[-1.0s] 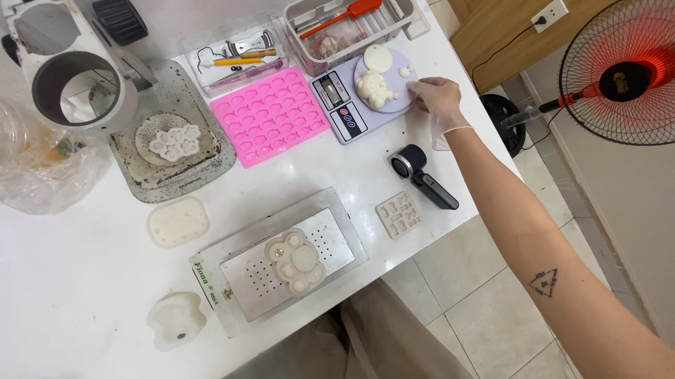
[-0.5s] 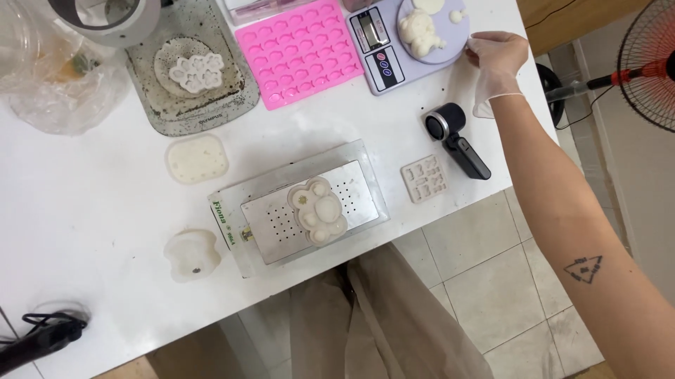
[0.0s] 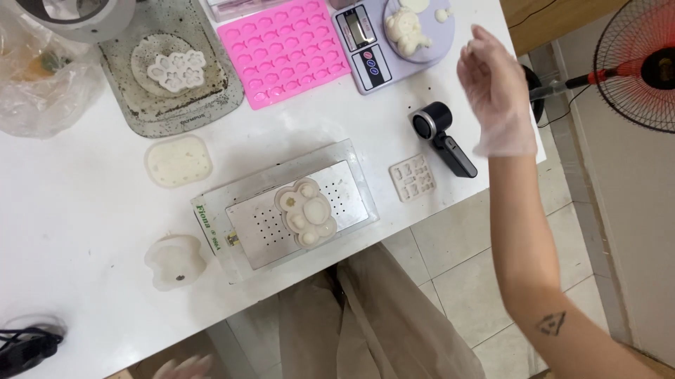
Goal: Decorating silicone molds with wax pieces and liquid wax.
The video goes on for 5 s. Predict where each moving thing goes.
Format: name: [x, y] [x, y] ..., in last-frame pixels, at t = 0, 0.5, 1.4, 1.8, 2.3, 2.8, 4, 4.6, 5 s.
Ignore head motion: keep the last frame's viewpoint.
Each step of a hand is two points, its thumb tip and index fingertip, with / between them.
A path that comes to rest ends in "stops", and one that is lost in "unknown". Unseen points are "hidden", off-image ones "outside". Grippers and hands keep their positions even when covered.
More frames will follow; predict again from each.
small white wax piece: hidden hidden [358, 294] [352, 295] [352, 275] [355, 276] [330, 228] stops
left hand: [196, 374]/[199, 344] [381, 293]/[401, 298] [341, 299]/[362, 309] [335, 313]/[346, 308] [333, 280]/[352, 289] [341, 272]/[358, 292] [319, 267]/[336, 275] [318, 267]/[318, 255] [319, 263]/[313, 248]
right hand: [475, 46]/[474, 31] [403, 280]/[414, 274] [366, 299]/[368, 285] [363, 301]/[351, 286] [361, 269]/[364, 261] [356, 284]/[358, 267] [329, 229]/[330, 223] [332, 223]/[331, 222] [331, 222]/[329, 221]

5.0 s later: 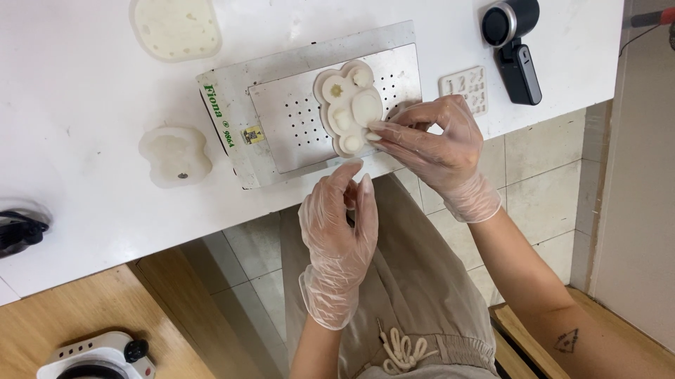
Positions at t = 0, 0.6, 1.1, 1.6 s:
left hand: [364, 178]/[360, 159] [357, 161]/[352, 135] [359, 156]/[359, 131] [356, 149]/[361, 137]
right hand: [378, 133]/[380, 128] [380, 132]/[382, 124] [385, 132]/[393, 122] [387, 128]/[391, 124]

